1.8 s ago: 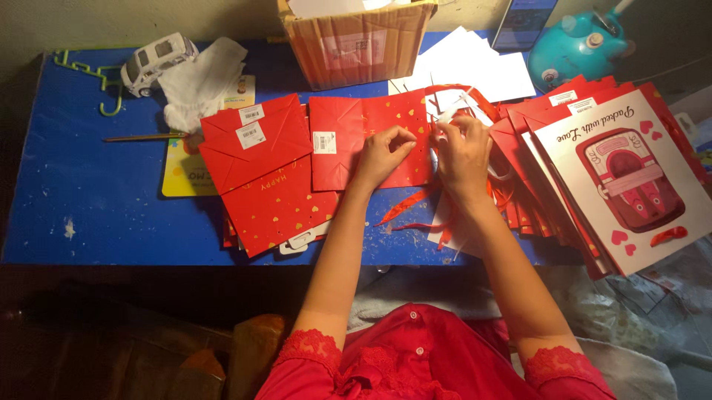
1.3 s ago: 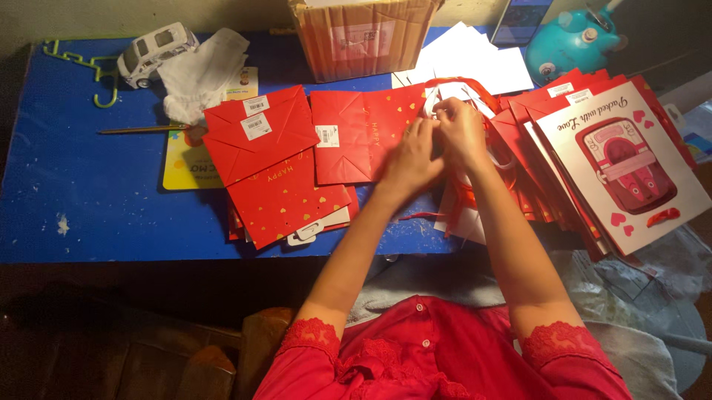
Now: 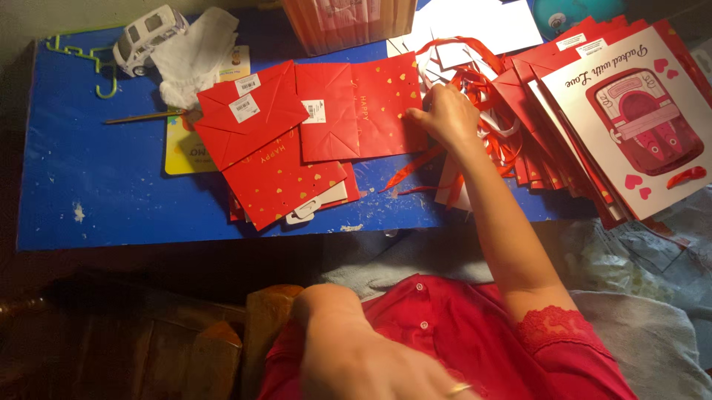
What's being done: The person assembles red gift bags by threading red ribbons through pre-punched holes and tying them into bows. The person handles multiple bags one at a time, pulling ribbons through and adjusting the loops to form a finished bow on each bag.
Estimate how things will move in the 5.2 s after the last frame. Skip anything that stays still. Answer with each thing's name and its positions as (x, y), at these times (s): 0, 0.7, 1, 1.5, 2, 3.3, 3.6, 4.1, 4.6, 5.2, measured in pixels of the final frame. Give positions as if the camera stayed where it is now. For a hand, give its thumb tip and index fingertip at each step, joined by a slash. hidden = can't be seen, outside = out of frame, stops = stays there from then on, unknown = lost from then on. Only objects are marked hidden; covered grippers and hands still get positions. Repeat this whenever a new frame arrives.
red gift bag with gold hearts: (362, 109) (351, 68) (372, 125) (373, 121) (374, 123) (366, 125) stops
red ribbon handle: hidden hidden (422, 115) (418, 118) (415, 120) (400, 132) (400, 130) (399, 128) (401, 127) (398, 133)
left hand: outside (368, 129)/(363, 124) (393, 119)/(392, 110) (423, 106)/(414, 106) (415, 117)/(404, 118) (405, 104)/(400, 100) (403, 105)/(397, 103) (398, 100)/(395, 99) (398, 96)/(396, 87) (409, 114)/(407, 108)
right hand: (411, 115)/(432, 105) (425, 106)/(419, 99) (442, 111)/(421, 99) (426, 92)/(428, 100) (425, 98)/(430, 104) (417, 114)/(415, 115) (415, 107)/(415, 108) (415, 111)/(412, 110) stops

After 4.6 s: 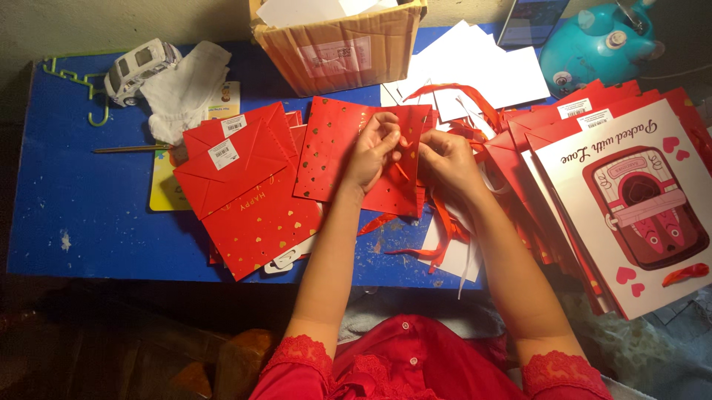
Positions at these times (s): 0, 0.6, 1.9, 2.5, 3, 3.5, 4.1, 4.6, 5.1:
red ribbon handle: (400, 162) (397, 165) (396, 163) (396, 153) (392, 146) (393, 148) (392, 149) (393, 142) (392, 141)
left hand: (398, 130)/(398, 121) (410, 147)/(408, 140) (402, 135)/(402, 136) (412, 141)/(407, 142) (389, 123)/(393, 127) (410, 137)/(410, 135) (409, 139)/(408, 140) (404, 125)/(400, 124) (410, 126)/(408, 129)
right hand: (413, 145)/(409, 147) (417, 144)/(412, 149) (419, 142)/(413, 143) (422, 144)/(416, 146) (418, 144)/(414, 144) (420, 148)/(417, 146) (426, 140)/(427, 137) (426, 142)/(424, 138) (427, 142)/(422, 142)

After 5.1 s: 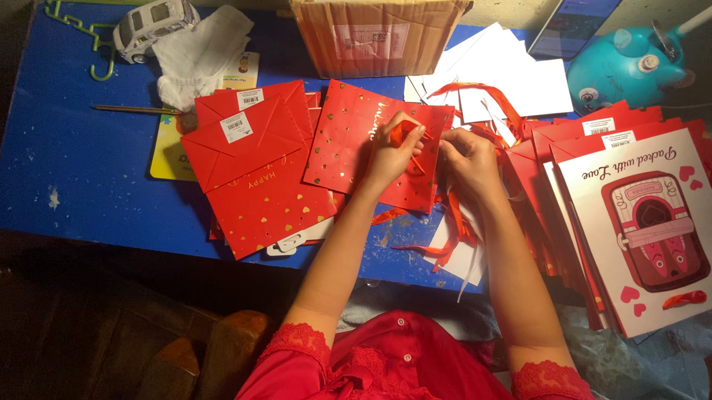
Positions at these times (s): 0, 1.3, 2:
red gift bag with gold hearts: (377, 146) (377, 146) (363, 134)
red ribbon handle: (405, 139) (393, 140) (390, 88)
left hand: (425, 126)/(422, 129) (390, 111)/(371, 97) (412, 131)/(400, 125)
right hand: (441, 144)/(435, 143) (442, 141)/(435, 133) (424, 160)/(420, 146)

